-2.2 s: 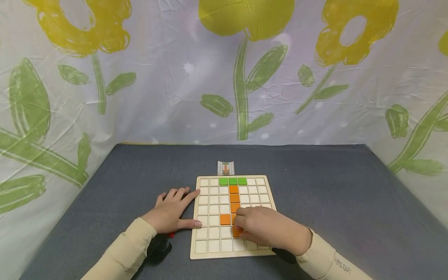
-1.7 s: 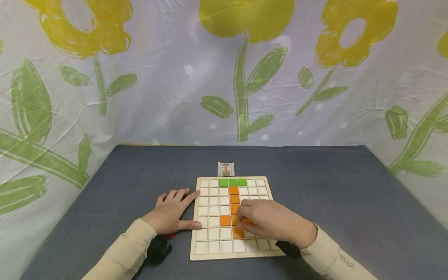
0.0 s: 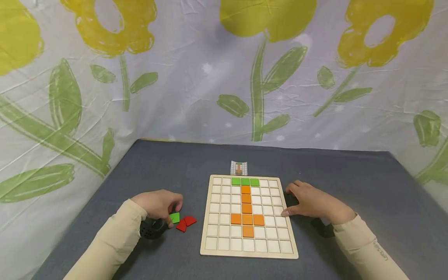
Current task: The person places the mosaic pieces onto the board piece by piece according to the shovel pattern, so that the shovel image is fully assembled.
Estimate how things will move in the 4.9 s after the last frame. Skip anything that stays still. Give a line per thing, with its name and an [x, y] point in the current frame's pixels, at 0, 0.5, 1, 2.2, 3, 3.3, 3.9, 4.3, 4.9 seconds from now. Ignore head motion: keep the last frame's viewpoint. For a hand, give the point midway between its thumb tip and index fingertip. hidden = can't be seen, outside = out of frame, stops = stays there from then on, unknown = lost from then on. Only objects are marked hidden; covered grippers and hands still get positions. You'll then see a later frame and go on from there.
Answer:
green square tile: [174, 218] [178, 210] [199, 200] [235, 232] stops
green square tile: hidden hidden [191, 202] [225, 231] [227, 226] [234, 220] [256, 227] [260, 231] [260, 231]
left hand: [171, 219] [172, 212] [196, 202] [227, 233] [232, 227] [235, 220] [257, 230] [262, 233] [256, 233]

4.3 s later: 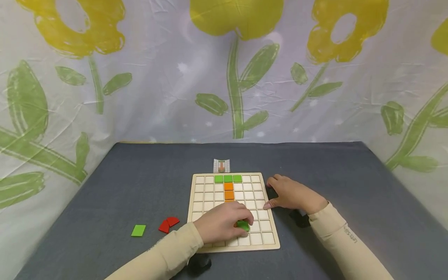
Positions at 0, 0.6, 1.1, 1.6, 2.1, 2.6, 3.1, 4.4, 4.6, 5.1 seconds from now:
green square tile: [139, 230] [139, 230] [139, 230] [139, 230] [138, 231] [139, 232] [162, 226] [232, 237] stops
left hand: [243, 228] [239, 228] [215, 218] [163, 223] [141, 233] [142, 233] [161, 223] [228, 238] [229, 239] [228, 243]

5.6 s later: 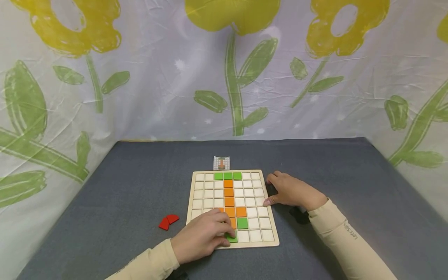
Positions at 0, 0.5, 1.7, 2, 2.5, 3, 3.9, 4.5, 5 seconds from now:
red quarter-circle tile: [164, 224] [164, 224] [165, 223] [166, 225] [191, 227] [216, 233] [219, 236] stops
left hand: [228, 240] [225, 237] [164, 223] [168, 226] [191, 229] [216, 236] [216, 235] [201, 222] [179, 216]

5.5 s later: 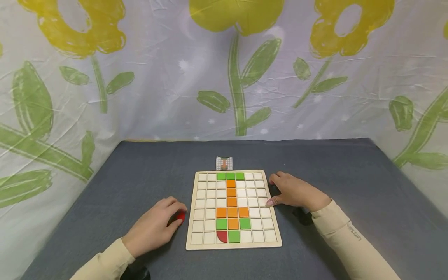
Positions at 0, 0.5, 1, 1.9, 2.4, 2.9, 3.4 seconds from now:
red quarter-circle tile: [181, 216] [180, 217] [197, 214] [242, 233] [246, 240] [246, 238] [245, 235]
left hand: [180, 215] [181, 217] [195, 214] [238, 236] [243, 244] [242, 241] [241, 237]

